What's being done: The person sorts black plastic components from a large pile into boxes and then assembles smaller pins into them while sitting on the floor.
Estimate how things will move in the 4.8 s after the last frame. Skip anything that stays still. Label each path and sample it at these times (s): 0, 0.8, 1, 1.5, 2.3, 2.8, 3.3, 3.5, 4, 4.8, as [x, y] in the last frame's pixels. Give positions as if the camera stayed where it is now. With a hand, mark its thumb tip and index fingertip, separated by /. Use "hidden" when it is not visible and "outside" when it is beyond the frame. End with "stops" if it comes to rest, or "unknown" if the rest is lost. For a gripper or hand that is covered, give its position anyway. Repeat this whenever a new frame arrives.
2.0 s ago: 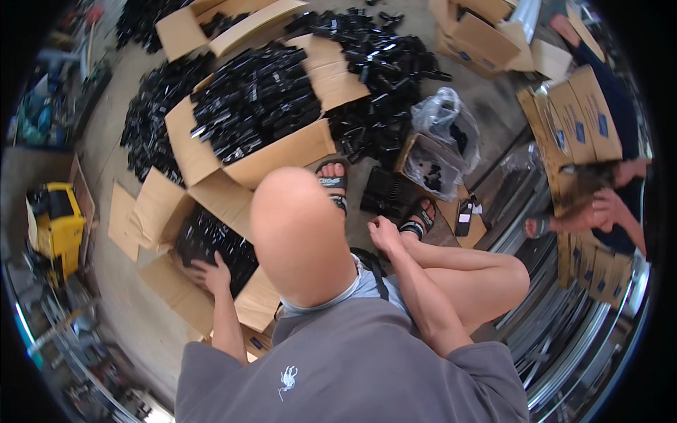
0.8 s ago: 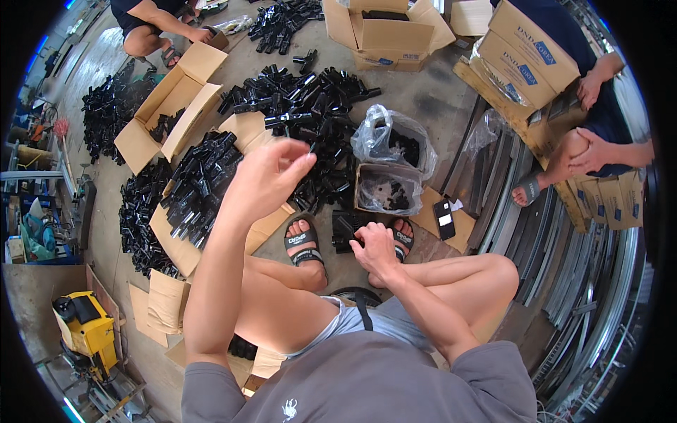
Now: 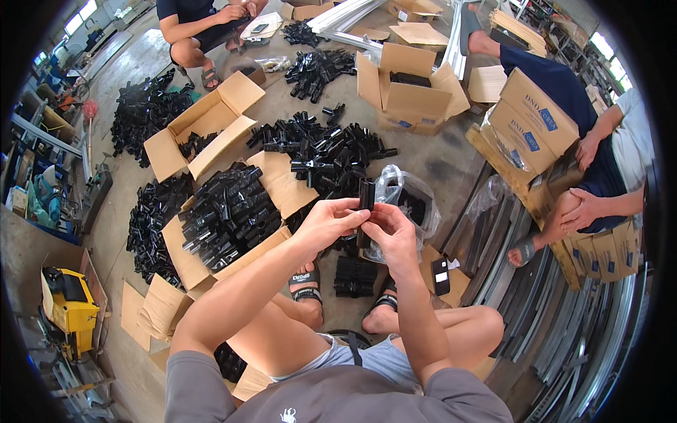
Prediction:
black pipe joint clamp: [366, 206] [384, 205] [378, 210] [380, 210] [387, 210] [383, 209] [364, 181] [345, 182] [343, 170] [350, 170]
left hand: [366, 211]/[368, 211] [380, 218]/[377, 203] [379, 220]/[369, 204] [382, 221]/[368, 206] [381, 247]/[378, 230] [375, 247]/[373, 228] [370, 218]/[363, 190] [352, 219]/[335, 172] [354, 213]/[320, 143] [347, 211]/[332, 140]
right hand: [364, 223]/[370, 204] [402, 205]/[386, 193] [394, 204]/[377, 197] [389, 201]/[375, 198] [398, 202]/[382, 193] [395, 203]/[380, 196] [400, 247]/[404, 246] [401, 210]/[403, 218] [407, 204]/[408, 199] [397, 206]/[405, 204]

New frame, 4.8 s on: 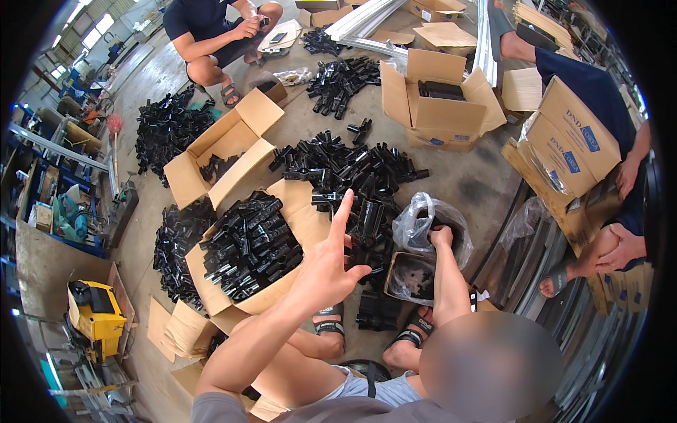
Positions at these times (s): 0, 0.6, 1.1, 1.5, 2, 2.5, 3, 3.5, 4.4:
black pipe joint clamp: [366, 227] [357, 249] [369, 261] [367, 265] [373, 257] [380, 266] [369, 264] [347, 252] [349, 251]
left hand: [363, 270]/[344, 193] [352, 270]/[348, 198] [356, 285]/[356, 215] [357, 289]/[359, 237] [360, 297]/[364, 244] [366, 306]/[375, 254] [364, 304]/[356, 244] [346, 292]/[331, 229] [351, 295]/[334, 226]
right hand: [427, 232]/[435, 229] [436, 212]/[438, 204] [373, 251]/[371, 247] [382, 262]/[377, 257] [404, 241]/[396, 227] [406, 254]/[400, 237] [431, 223]/[421, 226] [421, 275]/[421, 273] [399, 239]/[396, 228]

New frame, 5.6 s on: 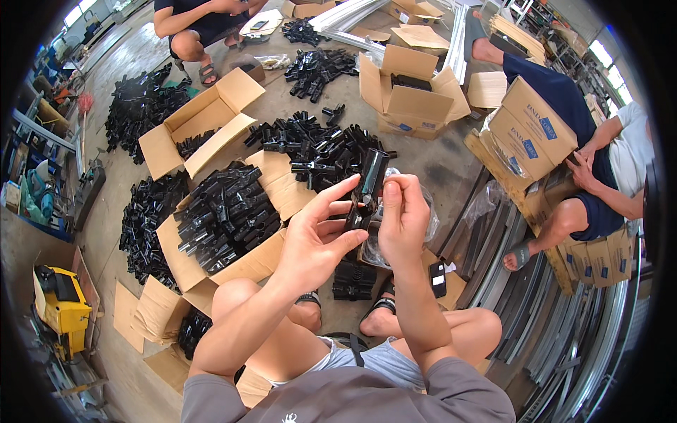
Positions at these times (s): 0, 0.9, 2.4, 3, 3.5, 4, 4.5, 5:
black pipe joint clamp: [365, 195] [373, 201] [359, 208] [353, 235] [349, 240] [354, 200] [374, 196] [380, 199]
left hand: [363, 238]/[353, 175] [367, 245]/[362, 183] [339, 237]/[346, 170] [349, 254]/[351, 178] [349, 251]/[344, 179] [345, 230]/[331, 196] [356, 225]/[353, 192] [358, 227]/[358, 195]
right hand: [387, 182]/[385, 184] [389, 197]/[387, 195] [409, 198]/[411, 196] [360, 226]/[357, 224] [357, 239]/[355, 237] [406, 181]/[406, 168] [383, 206]/[373, 189] [387, 211]/[379, 195]

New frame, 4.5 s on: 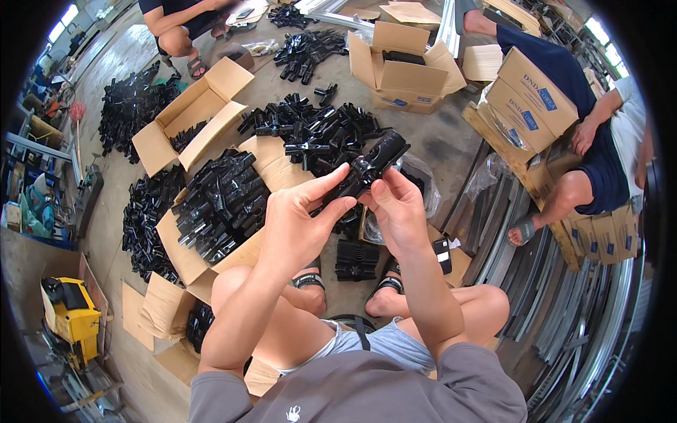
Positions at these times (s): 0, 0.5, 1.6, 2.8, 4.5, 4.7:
black pipe joint clamp: [366, 170] [373, 173] [374, 177] [376, 181] [354, 168] [350, 175]
left hand: [349, 202]/[344, 168] [351, 204]/[349, 171] [356, 208]/[357, 170] [358, 207]/[353, 180] [352, 190]/[352, 175] [337, 183]/[339, 170]
right hand: [377, 181]/[365, 164] [381, 186]/[372, 170] [385, 184]/[377, 165] [384, 191]/[377, 173] [401, 184]/[397, 189] [387, 226]/[389, 227]

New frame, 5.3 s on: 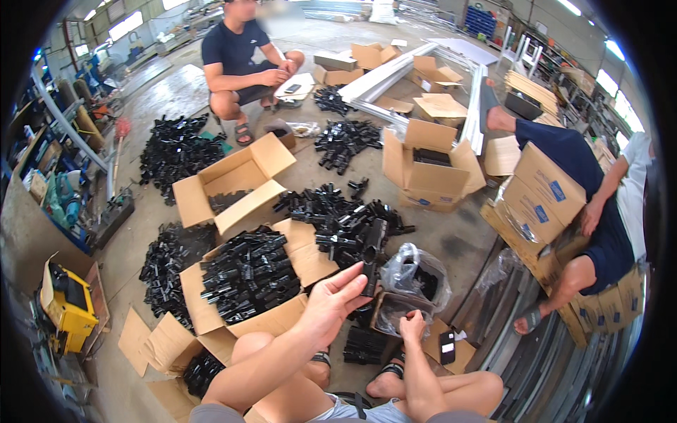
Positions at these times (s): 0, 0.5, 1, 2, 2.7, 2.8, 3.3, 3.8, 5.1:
black pipe joint clamp: [371, 254] [359, 254] [351, 246] [327, 232] [345, 235] [345, 236] [357, 243] [362, 247] [380, 259]
small plastic-lined cardboard box of bolts: [401, 315] [401, 315] [398, 314] [394, 308] [397, 310] [387, 317] stops
left hand: [362, 279]/[363, 264] [346, 278]/[351, 264] [335, 270]/[341, 255] [312, 249]/[314, 241] [334, 257]/[335, 244] [333, 258]/[335, 245] [349, 272]/[347, 250] [354, 283]/[348, 251] [367, 291]/[364, 262]
right hand: [405, 317]/[409, 315] [403, 312]/[404, 311] [394, 299]/[395, 293] [396, 315]/[402, 313] [405, 314]/[405, 311] [405, 311]/[406, 308] [373, 267]/[374, 258] [370, 277]/[375, 264] [389, 277]/[385, 279]

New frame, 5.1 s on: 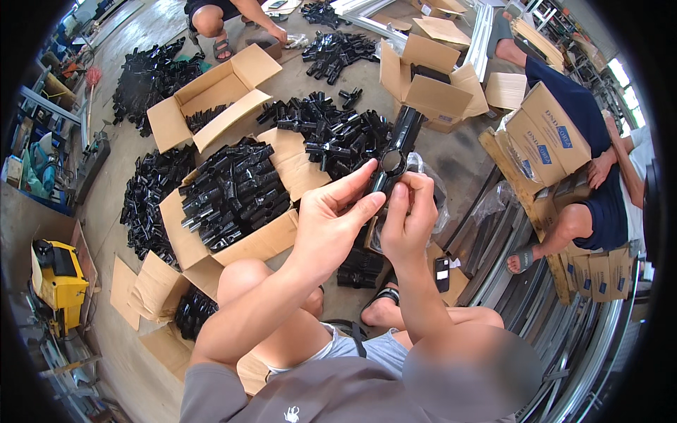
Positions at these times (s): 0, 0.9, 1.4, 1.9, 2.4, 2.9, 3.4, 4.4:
black pipe joint clamp: [394, 159] [387, 190] [159, 273] [209, 313] hidden hidden hidden hidden
left hand: [380, 198]/[373, 161] [390, 231]/[382, 190] [177, 291]/[159, 270] [220, 330]/[216, 313] [209, 238]/[210, 238] [351, 212]/[351, 192] [358, 221]/[358, 202] [351, 224]/[339, 197]
right hand: [406, 181]/[398, 185] [407, 179]/[387, 184] [400, 200]/[392, 198] [393, 210]/[388, 208] [396, 204]/[395, 204] [359, 251]/[360, 249] [357, 250]/[361, 250] [370, 212]/[366, 211]

